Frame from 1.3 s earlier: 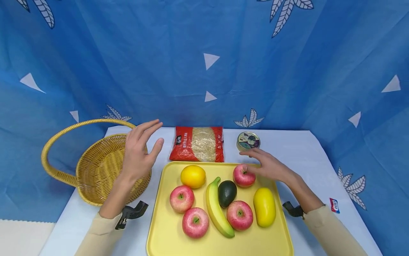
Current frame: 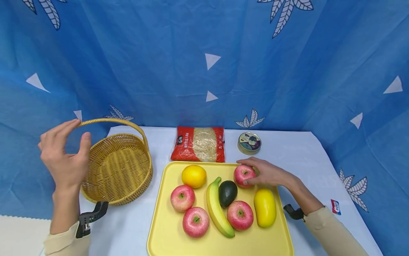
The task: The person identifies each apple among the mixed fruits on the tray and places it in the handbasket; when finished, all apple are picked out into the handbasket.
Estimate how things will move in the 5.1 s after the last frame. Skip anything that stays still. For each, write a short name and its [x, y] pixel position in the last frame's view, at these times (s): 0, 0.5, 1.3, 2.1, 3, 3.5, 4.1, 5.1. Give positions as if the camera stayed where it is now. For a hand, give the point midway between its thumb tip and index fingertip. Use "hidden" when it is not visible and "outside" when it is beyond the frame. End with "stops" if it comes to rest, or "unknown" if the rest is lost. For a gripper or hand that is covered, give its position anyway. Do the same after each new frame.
red apple: [244, 176] [244, 176] [244, 176] [244, 175] [245, 174] [245, 174] [243, 170] [224, 163]
left hand: [78, 126] [71, 126] [55, 135] stops
right hand: [241, 174] [241, 176] [241, 176] [241, 177] [240, 177] [241, 177] [240, 173] [218, 166]

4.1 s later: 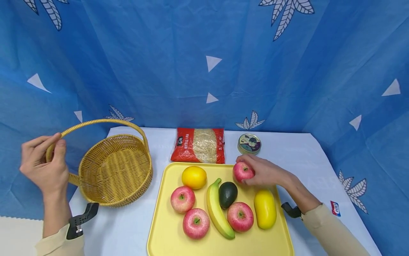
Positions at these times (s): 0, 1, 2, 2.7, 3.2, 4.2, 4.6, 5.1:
red apple: [243, 171] [225, 165] [196, 165] [167, 171] [149, 171] [127, 171] [123, 169] [125, 173]
right hand: [240, 174] [219, 168] [189, 167] [158, 177] [139, 176] [117, 174] [113, 171] [115, 176]

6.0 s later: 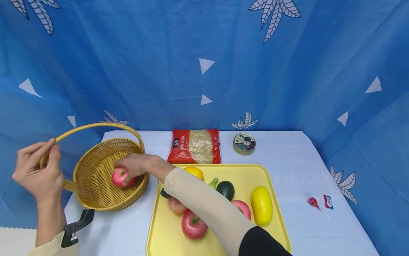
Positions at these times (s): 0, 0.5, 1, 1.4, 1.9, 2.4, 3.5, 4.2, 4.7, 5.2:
right hand: [115, 178] [115, 177] [116, 177] [117, 178] [122, 182] [144, 184] [201, 180] [224, 199] [229, 210] [232, 219]

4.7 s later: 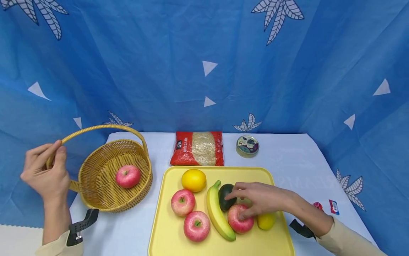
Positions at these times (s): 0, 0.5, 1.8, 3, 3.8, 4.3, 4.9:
red apple: [240, 218] [239, 218] [239, 220] [238, 222] [237, 223] [233, 222] [226, 216]
right hand: [231, 213] [234, 223] [234, 228] [234, 228] [233, 228] [228, 226] [221, 222]

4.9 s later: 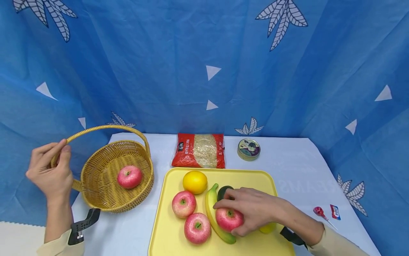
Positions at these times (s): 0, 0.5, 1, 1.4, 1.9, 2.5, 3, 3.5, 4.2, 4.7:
red apple: [229, 217] [225, 215] [218, 214] [214, 211] [208, 209] [202, 207] [195, 205] [190, 203] [181, 199] [173, 197]
right hand: [222, 224] [217, 223] [211, 220] [206, 218] [201, 216] [194, 214] [187, 212] [182, 209] [173, 207] [165, 204]

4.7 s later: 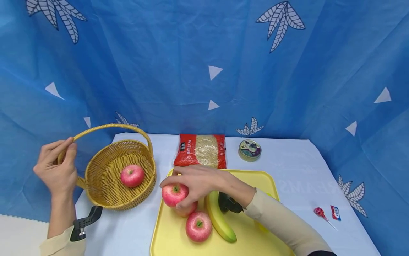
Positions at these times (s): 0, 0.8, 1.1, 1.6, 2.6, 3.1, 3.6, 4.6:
red apple: [175, 193] [158, 188] [149, 187] [137, 185] [130, 183] [129, 186] [133, 181] [133, 174]
right hand: [167, 200] [149, 194] [140, 193] [129, 192] [122, 189] [121, 191] [125, 185] [123, 177]

